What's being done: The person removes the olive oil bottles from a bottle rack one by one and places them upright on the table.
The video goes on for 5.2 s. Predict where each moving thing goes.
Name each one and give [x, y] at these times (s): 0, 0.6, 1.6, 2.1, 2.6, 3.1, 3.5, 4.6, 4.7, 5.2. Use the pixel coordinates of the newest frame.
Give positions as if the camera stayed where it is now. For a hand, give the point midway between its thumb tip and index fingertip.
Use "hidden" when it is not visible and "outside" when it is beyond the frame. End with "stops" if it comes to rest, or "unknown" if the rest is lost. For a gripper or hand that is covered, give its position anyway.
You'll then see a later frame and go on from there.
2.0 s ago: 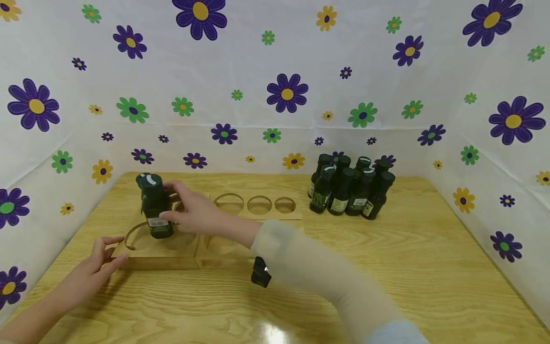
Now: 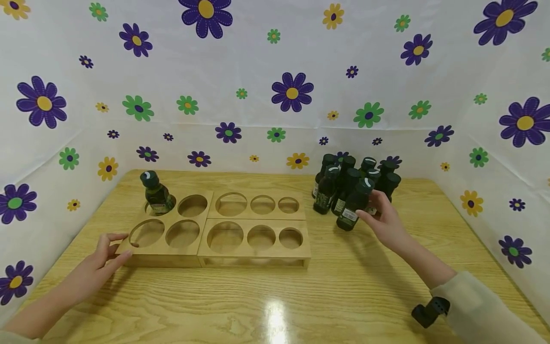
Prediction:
right hand: [361, 200] [357, 202] [358, 202] [356, 203] [293, 197] [235, 183] [204, 179] [168, 187] [165, 189] [163, 194]

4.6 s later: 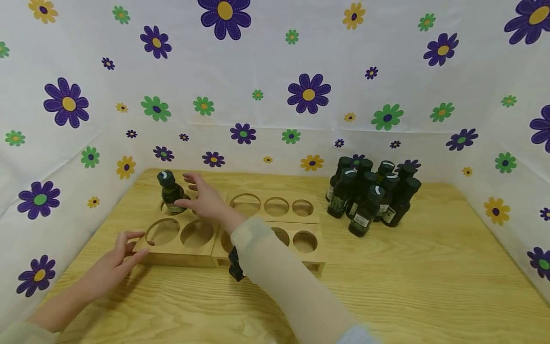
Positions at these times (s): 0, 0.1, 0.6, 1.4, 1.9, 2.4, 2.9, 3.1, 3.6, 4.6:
dark green olive oil bottle: [173, 193] [173, 193] [172, 193] [178, 190] [181, 179] [215, 172] [271, 180] [297, 186] [361, 205] [400, 218]
right hand: [184, 187] [181, 189] [178, 193] [186, 186] [191, 174] [224, 170] [278, 176] [303, 184] [367, 203] [405, 215]

